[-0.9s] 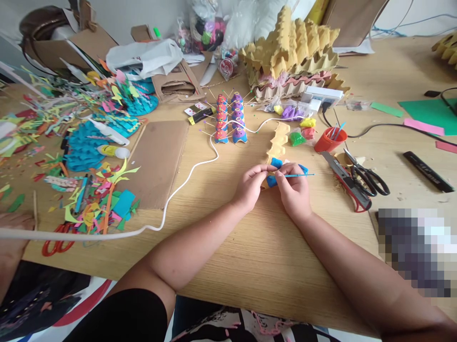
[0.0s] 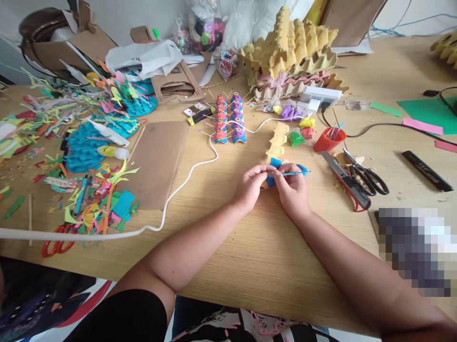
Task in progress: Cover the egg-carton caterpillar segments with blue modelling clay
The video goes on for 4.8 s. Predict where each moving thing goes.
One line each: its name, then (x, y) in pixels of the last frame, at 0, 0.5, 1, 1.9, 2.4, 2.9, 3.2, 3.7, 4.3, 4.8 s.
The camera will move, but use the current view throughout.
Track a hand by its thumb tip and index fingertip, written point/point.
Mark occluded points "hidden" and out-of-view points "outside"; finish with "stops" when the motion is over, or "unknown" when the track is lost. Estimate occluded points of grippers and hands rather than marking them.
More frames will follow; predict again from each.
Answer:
yellow egg-carton strip with blue clay: (276, 152) (276, 151) (277, 151) (276, 151) (277, 147) (278, 148) (279, 148) (281, 144) (278, 137) (280, 136)
left hand: (268, 173)/(273, 172) (269, 172)/(273, 170) (270, 171)/(273, 169) (270, 171)/(268, 168) (264, 170)/(264, 165) (263, 163)/(266, 164) (268, 167)/(267, 166) (270, 168)/(266, 166) (264, 165)/(260, 163) (270, 166)/(265, 166)
right hand: (271, 168)/(279, 175) (275, 165)/(280, 175) (275, 166)/(280, 175) (280, 163)/(283, 174) (279, 164)/(281, 174) (283, 165)/(284, 174) (282, 164)/(284, 173) (280, 167)/(282, 175) (285, 164)/(286, 173) (291, 162)/(292, 170)

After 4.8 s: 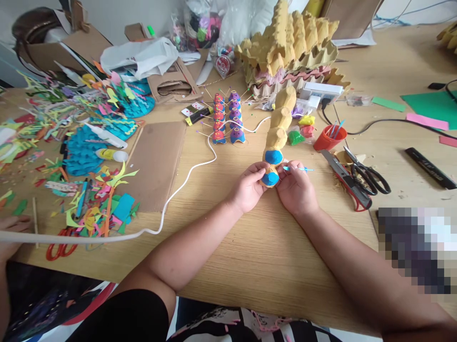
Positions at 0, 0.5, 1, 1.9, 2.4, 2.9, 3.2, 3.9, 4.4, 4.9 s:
left hand: (269, 166)/(264, 166) (273, 170)/(266, 168) (271, 173)/(265, 168) (271, 174)/(266, 168) (272, 172)/(266, 169) (271, 169)/(270, 166) (275, 171)/(272, 167) (270, 166)/(270, 165) (276, 171)/(267, 165) (276, 174)/(267, 165)

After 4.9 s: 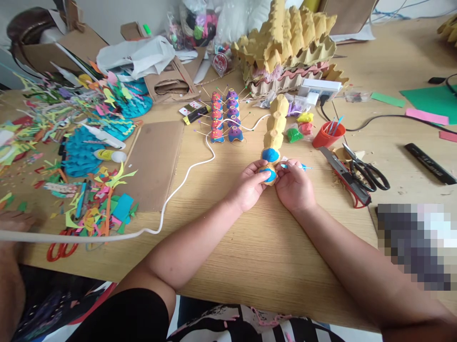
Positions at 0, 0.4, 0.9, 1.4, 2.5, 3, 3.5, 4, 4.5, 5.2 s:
yellow egg-carton strip with blue clay: (274, 139) (275, 139) (273, 137) (269, 131) (268, 122) (268, 121) (264, 122) (268, 120) (268, 120) (264, 123)
thin blue sculpting tool: (293, 166) (294, 167) (292, 171) (289, 174) (283, 186) (285, 186) (285, 183) stops
left hand: (274, 172)/(265, 163) (271, 167)/(262, 162) (260, 158)/(259, 162) (258, 158)/(256, 162) (263, 167)/(255, 165) (263, 169)/(256, 167) (262, 168)/(254, 167) (264, 171)/(256, 168) (262, 170)/(256, 168) (261, 164)/(255, 165)
right hand: (285, 158)/(290, 167) (284, 160)/(288, 168) (278, 165)/(281, 172) (278, 162)/(274, 172) (257, 179)/(270, 185) (259, 178)/(272, 185) (265, 177)/(270, 180) (262, 178)/(272, 181) (264, 177)/(270, 180) (265, 175)/(269, 180)

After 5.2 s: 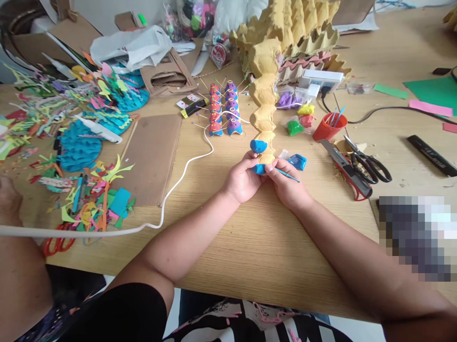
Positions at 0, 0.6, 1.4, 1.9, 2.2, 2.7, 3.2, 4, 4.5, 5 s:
yellow egg-carton strip with blue clay: (264, 112) (268, 113) (274, 111) (272, 114) (271, 117) (269, 122) (269, 122) (271, 126) (270, 126) (268, 124)
thin blue sculpting tool: (286, 174) (286, 175) (290, 170) (290, 169) (290, 170) (288, 173) (290, 172) (294, 169) stops
left hand: (260, 156)/(254, 157) (261, 152)/(255, 154) (270, 157)/(258, 159) (268, 151)/(260, 156) (265, 149)/(259, 154) (259, 149)/(259, 153) (258, 147)/(259, 152) (271, 155)/(265, 148) (262, 148)/(263, 146) (267, 152)/(262, 150)
right hand: (264, 166)/(269, 173) (260, 170)/(270, 174) (268, 164)/(268, 166) (266, 165)/(264, 163) (267, 163)/(265, 165) (262, 167)/(270, 171) (263, 166)/(270, 171) (269, 162)/(275, 166) (274, 159)/(275, 163) (273, 159)/(273, 163)

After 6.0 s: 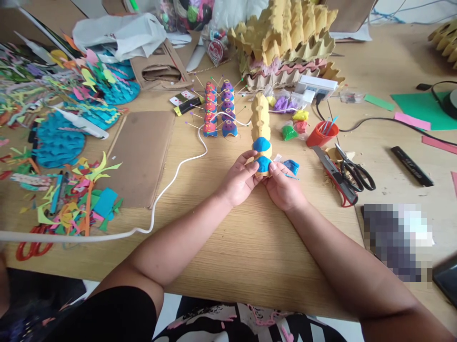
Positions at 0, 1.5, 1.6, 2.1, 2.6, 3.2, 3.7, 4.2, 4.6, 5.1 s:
right hand: (271, 162)/(266, 168) (272, 162)/(266, 166) (270, 164)/(266, 168) (270, 163)/(266, 169) (259, 169)/(264, 172) (256, 170)/(265, 174) (262, 167)/(265, 173) stops

